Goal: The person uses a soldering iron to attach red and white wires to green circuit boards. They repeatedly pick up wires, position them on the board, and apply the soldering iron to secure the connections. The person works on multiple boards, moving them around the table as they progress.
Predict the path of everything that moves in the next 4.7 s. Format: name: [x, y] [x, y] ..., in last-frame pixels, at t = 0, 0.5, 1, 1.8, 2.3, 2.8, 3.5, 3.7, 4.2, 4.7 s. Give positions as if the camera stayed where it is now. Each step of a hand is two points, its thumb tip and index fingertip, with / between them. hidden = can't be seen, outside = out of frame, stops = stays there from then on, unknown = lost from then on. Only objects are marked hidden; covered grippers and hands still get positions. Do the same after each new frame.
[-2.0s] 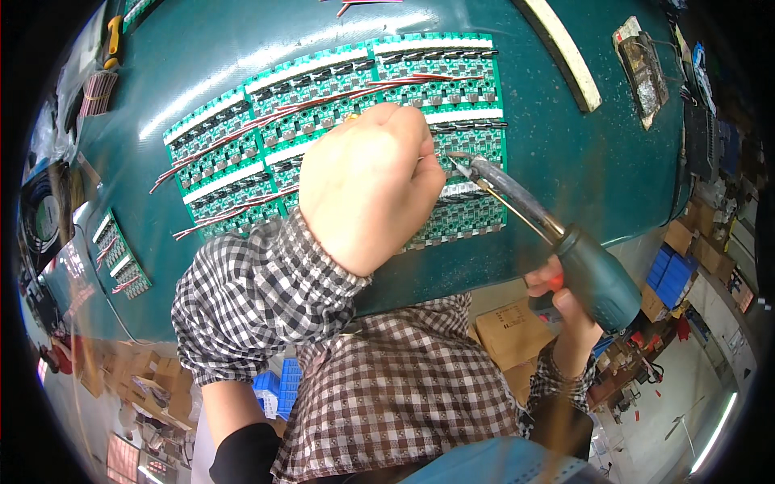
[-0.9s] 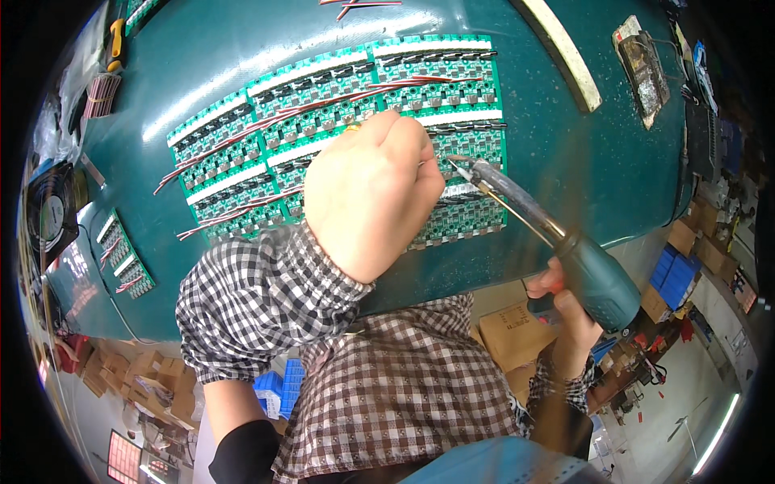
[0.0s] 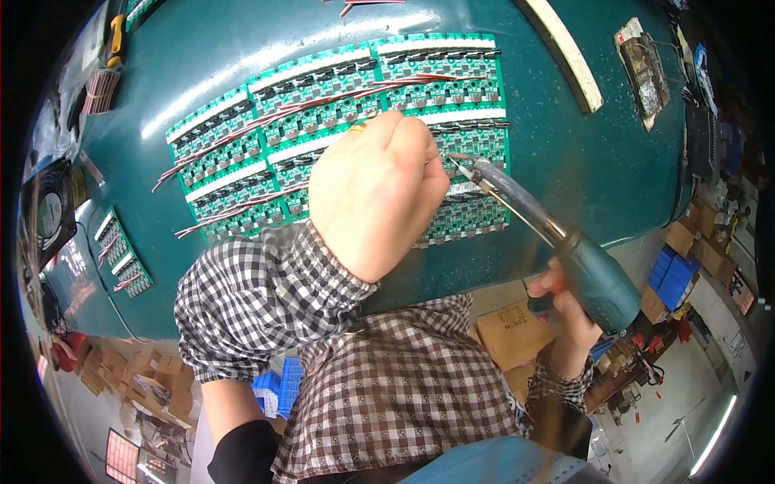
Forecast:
green soldering gun: [579, 250] [576, 251] [576, 251] [574, 250] [577, 250] [578, 250] [616, 192] [595, 151] [593, 143] [590, 136]
red and white wire: [432, 159] [433, 159] [432, 158] hidden hidden [432, 158] [420, 162] [419, 163] [407, 167] [407, 167]
right hand: [550, 300]/[557, 259] [548, 297]/[556, 258] [546, 298]/[554, 263] [544, 297]/[555, 255] [545, 298]/[558, 253] [549, 298]/[559, 253] [626, 224]/[591, 182] [616, 195]/[568, 158] [613, 180]/[562, 149] [608, 168]/[557, 141]

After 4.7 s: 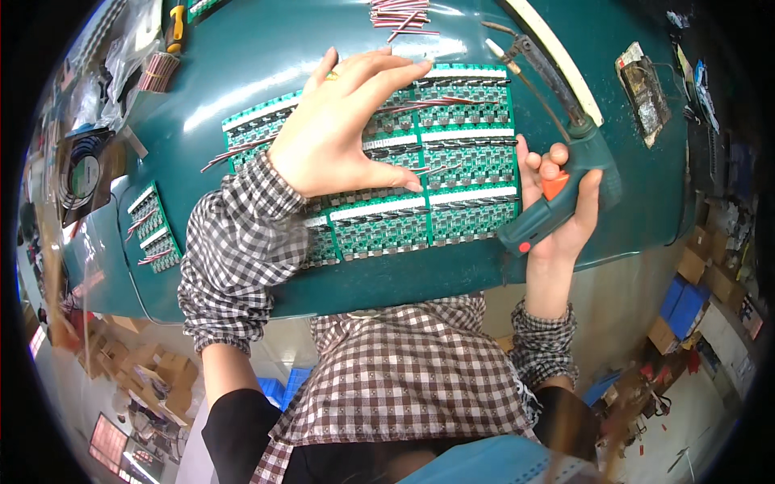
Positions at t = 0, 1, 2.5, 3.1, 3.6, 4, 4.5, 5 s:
green soldering gun: [586, 148] [584, 232] [683, 233] [642, 234] [605, 226] [585, 210] [629, 240] [618, 240]
red and white wire: hidden hidden [418, 55] [477, 154] [510, 258] [505, 245] [417, 157] [451, 164]
left hand: [405, 178]/[424, 65] [469, 128]/[476, 124] [404, 67]/[394, 63] [467, 163]/[466, 159] [488, 268]/[493, 259] [483, 257]/[485, 247] [428, 151]/[424, 144] [444, 162]/[440, 159]
right hand: [603, 175]/[558, 153] [581, 270]/[546, 233] [668, 229]/[664, 219] [650, 257]/[618, 240] [542, 270]/[565, 229] [518, 249]/[545, 212] [617, 286]/[606, 226] [614, 279]/[596, 242]

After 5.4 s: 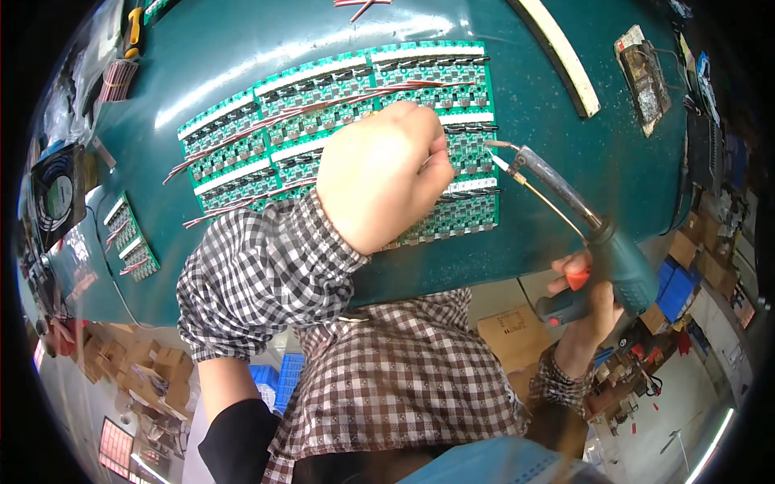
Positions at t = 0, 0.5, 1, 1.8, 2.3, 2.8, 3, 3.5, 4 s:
green soldering gun: [612, 244] [594, 245] [587, 239] stops
right hand: [603, 287]/[586, 246] [581, 290]/[569, 259] [574, 281]/[566, 256] stops

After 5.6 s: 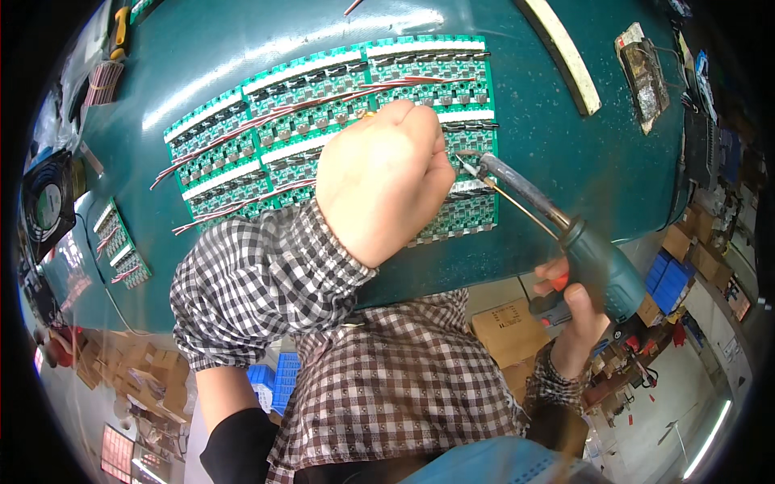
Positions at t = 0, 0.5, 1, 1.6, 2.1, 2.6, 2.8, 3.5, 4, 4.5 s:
right hand: [566, 288]/[563, 259] [565, 287]/[563, 260] [562, 287]/[562, 258] [568, 291]/[564, 261] [575, 288]/[566, 243] [570, 288]/[560, 260] [562, 292]/[562, 258] [564, 290]/[556, 267] [554, 291]/[558, 263] [569, 291]/[564, 264]

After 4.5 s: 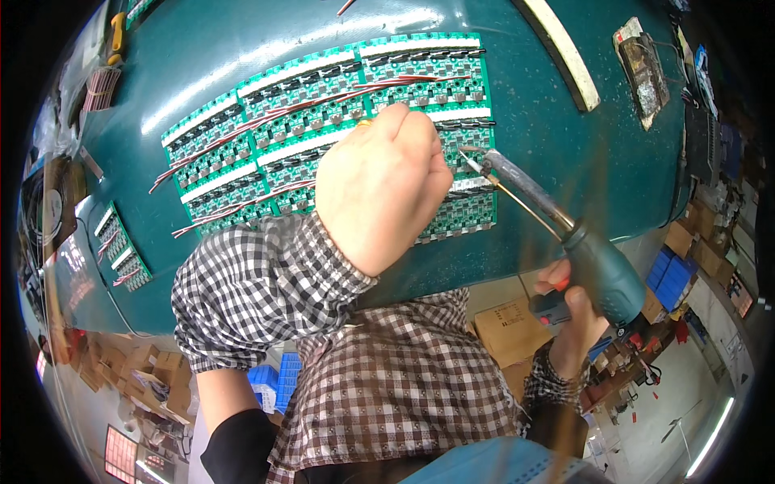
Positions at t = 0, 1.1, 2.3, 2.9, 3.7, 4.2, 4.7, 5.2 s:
green soldering gun: [586, 246] [619, 212] [630, 214] [634, 208] [586, 218] [582, 215] [577, 214] [620, 209]
green circuit board panel: [444, 131] [444, 131] [541, 145] [530, 140] [447, 143] [445, 139] [436, 138] [456, 132]
red and white wire: hidden [406, 159] [483, 222] [483, 208] hidden hidden hidden hidden
red and white wire: [440, 155] [417, 165] [510, 218] [508, 205] [428, 160] [426, 156] [418, 157] [404, 160]
left hand: [423, 157]/[420, 151] [375, 91]/[371, 55] [469, 25]/outside [471, 31]/outside [434, 65]/[431, 33] [428, 57]/[406, 33] [404, 57]/[388, 31] [352, 2]/outside
right hand: [569, 289]/[564, 261] [631, 236]/[595, 199] [639, 233]/[615, 201] [640, 234]/[616, 203] [600, 252]/[563, 209] [594, 248]/[557, 207] [589, 250]/[559, 201] [628, 238]/[595, 193]

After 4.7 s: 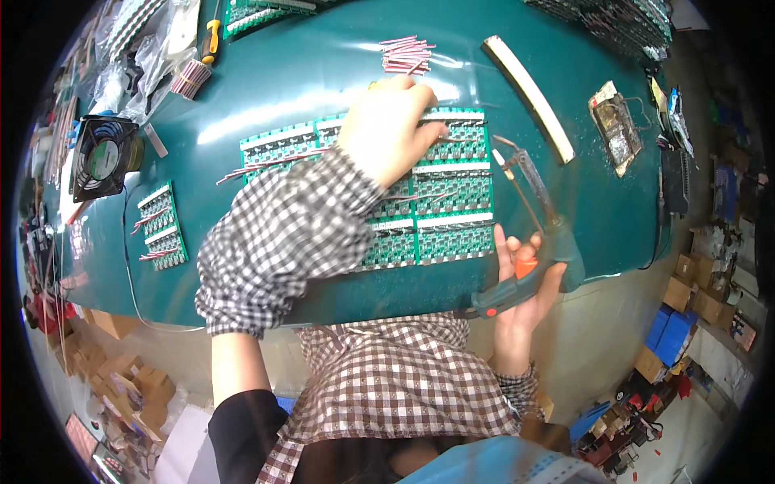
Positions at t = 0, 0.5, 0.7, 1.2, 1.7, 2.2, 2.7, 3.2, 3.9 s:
green soldering gun: [557, 242] [595, 238] [597, 236] [595, 255] [599, 264] [592, 265] [578, 266] [572, 261] [567, 260]
red and white wire: hidden hidden [395, 72] [435, 185] [452, 191] [457, 191] [456, 191] [458, 191] hidden
left hand: [435, 123]/[426, 103] [400, 76]/[389, 71] [408, 80]/[398, 74] [437, 185]/[434, 178] [449, 191]/[447, 188] stops
right hand: [568, 268]/[544, 234] [604, 261]/[574, 229] [607, 263]/[577, 231] [603, 282]/[574, 246] [601, 294]/[576, 260] [592, 295]/[573, 262] [575, 290]/[561, 268] [564, 292]/[554, 277] [561, 289]/[550, 271]

